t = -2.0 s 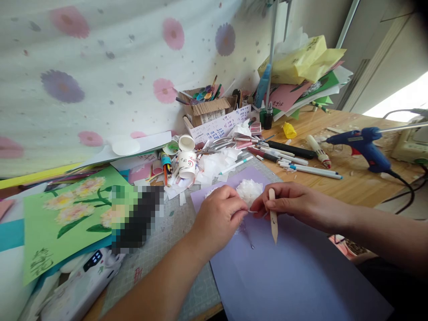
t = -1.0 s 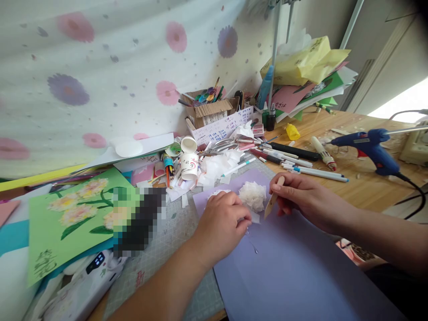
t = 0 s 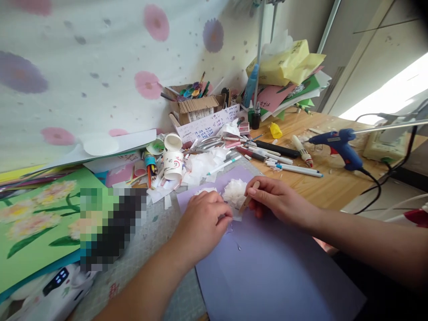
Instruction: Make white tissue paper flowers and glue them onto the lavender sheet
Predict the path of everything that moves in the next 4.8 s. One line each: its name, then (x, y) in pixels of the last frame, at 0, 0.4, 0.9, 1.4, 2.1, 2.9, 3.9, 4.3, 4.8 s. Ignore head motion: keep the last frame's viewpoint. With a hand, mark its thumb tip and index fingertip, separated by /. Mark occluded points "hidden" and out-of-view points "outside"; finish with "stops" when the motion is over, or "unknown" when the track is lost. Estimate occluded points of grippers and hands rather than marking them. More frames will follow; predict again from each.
flat pointed wooden stick: (249, 197) (243, 202) (240, 204) (250, 196) (252, 197) (248, 199) stops
small white tissue square: hidden hidden hidden hidden hidden (208, 177) (210, 180) (216, 185) (217, 196)
left hand: (228, 218)/(231, 222) (225, 219)/(230, 223) (226, 217)/(229, 222) (202, 175)/(202, 171) (205, 169)/(202, 167) (204, 181)/(207, 172) (208, 182)/(211, 185) (212, 186)/(215, 190) (215, 194)/(218, 197)
right hand: (246, 189)/(253, 200) (241, 195)/(245, 205) (237, 198)/(242, 209) (249, 183)/(256, 194) (251, 184)/(258, 195) (247, 187)/(255, 199) stops

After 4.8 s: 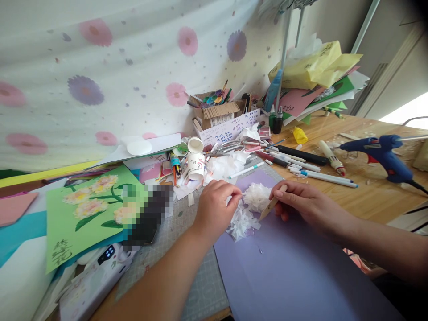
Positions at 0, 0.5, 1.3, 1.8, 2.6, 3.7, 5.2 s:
flat pointed wooden stick: (273, 202) (275, 202) (274, 210) (267, 216) (272, 215) (270, 210) (275, 202)
small white tissue square: (241, 196) (246, 206) (263, 228) (261, 231) (259, 228) (254, 225) (254, 225)
left hand: (237, 195)/(241, 198) (238, 202)/(243, 206) (253, 225)/(257, 231) (249, 222)/(253, 229) (249, 220)/(252, 225) (221, 189)/(221, 193) (223, 183)/(223, 186)
right hand: (272, 191)/(278, 205) (275, 191)/(279, 203) (275, 198)/(280, 209) (270, 210)/(270, 218) (272, 207)/(274, 217) (268, 204)/(272, 214) (278, 193)/(281, 205)

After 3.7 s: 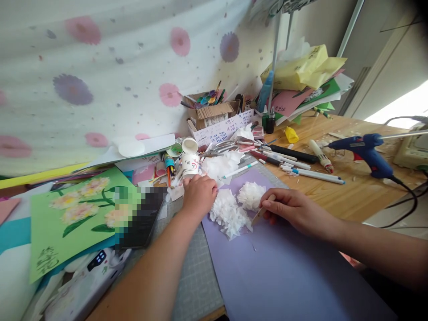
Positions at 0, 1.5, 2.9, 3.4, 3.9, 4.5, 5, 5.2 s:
flat pointed wooden stick: (262, 209) (267, 200) (278, 215) (280, 219) (284, 224) (285, 228) (291, 217) (276, 214)
small white tissue square: hidden (219, 185) (249, 211) (255, 217) (258, 226) (261, 234) (260, 230) (258, 228)
left hand: (215, 189)/(216, 193) (216, 183)/(217, 186) (246, 210)/(244, 210) (248, 220)/(246, 207) (251, 224)/(249, 223) (239, 234)/(263, 237) (248, 232)/(254, 241) (246, 231)/(252, 239)
right hand: (260, 202)/(265, 213) (270, 191)/(273, 203) (268, 206)/(257, 213) (268, 209)/(258, 218) (271, 214)/(263, 226) (269, 219)/(265, 232) (273, 200)/(269, 216) (275, 200)/(269, 213)

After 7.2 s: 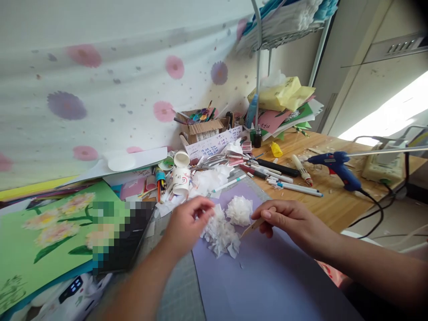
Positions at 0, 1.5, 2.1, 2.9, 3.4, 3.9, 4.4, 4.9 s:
flat pointed wooden stick: (257, 223) (249, 241) (244, 253) (246, 252) (244, 253) (247, 251) (235, 252) (239, 250)
small white tissue square: hidden (234, 248) (236, 258) (234, 251) (236, 253) (236, 253) hidden hidden
small white tissue square: hidden hidden hidden hidden hidden (207, 191) (218, 244) (228, 254)
left hand: (209, 211)/(213, 211) (221, 249)/(223, 259) (225, 252)/(226, 258) (231, 266)/(231, 276) (203, 192)/(203, 190) (202, 188)/(200, 190) (212, 241)/(211, 247) (220, 246)/(223, 253)
right hand: (260, 212)/(254, 224) (250, 237)/(244, 241) (257, 258)/(245, 260) (259, 263)/(250, 260) (263, 269)/(250, 265) (266, 264)/(252, 261) (249, 259)/(237, 258) (252, 254)/(244, 257)

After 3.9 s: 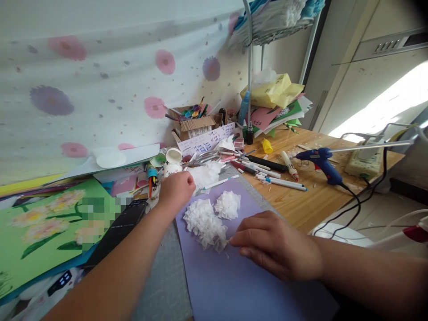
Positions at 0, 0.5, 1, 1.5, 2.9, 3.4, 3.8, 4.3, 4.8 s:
flat pointed wooden stick: (228, 242) (218, 243) (222, 241) (218, 248) (222, 238) (224, 240) (226, 241) (227, 244) (228, 238)
small white tissue square: (197, 186) (203, 235) (213, 245) (216, 245) (220, 241) stops
left hand: (193, 183)/(191, 186) (198, 233)/(198, 239) (207, 239)/(209, 245) (210, 240)/(212, 246) (211, 247)/(219, 242) (212, 253)/(220, 259) (192, 199)/(194, 196) (209, 176)/(215, 176) (204, 200)/(206, 202)
right hand: (243, 252)/(232, 250) (230, 249)/(220, 248) (233, 244)/(227, 248) (227, 263)/(223, 257) (236, 247)/(229, 245) (236, 251)/(228, 249) (236, 251)/(230, 252) (238, 252)/(230, 252) (240, 249)/(231, 249)

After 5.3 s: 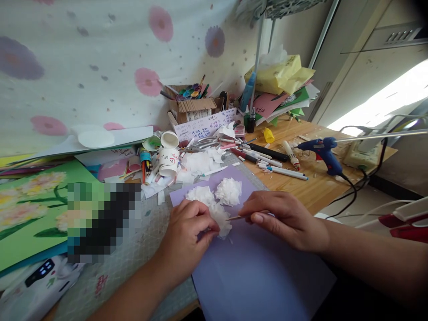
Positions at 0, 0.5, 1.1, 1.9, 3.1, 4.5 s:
flat pointed wooden stick: (237, 218) (223, 230) (226, 223) (231, 235) (229, 229) (229, 226)
left hand: (213, 228)/(218, 234) (209, 225)/(217, 224) (201, 233)/(211, 236) (210, 162)/(215, 163) (211, 224)/(216, 231) (198, 219)/(205, 223)
right hand: (253, 220)/(239, 220) (232, 241)/(225, 240) (244, 239)/(232, 234) (246, 250)/(234, 246) (243, 235)/(232, 235) (242, 238)/(232, 237)

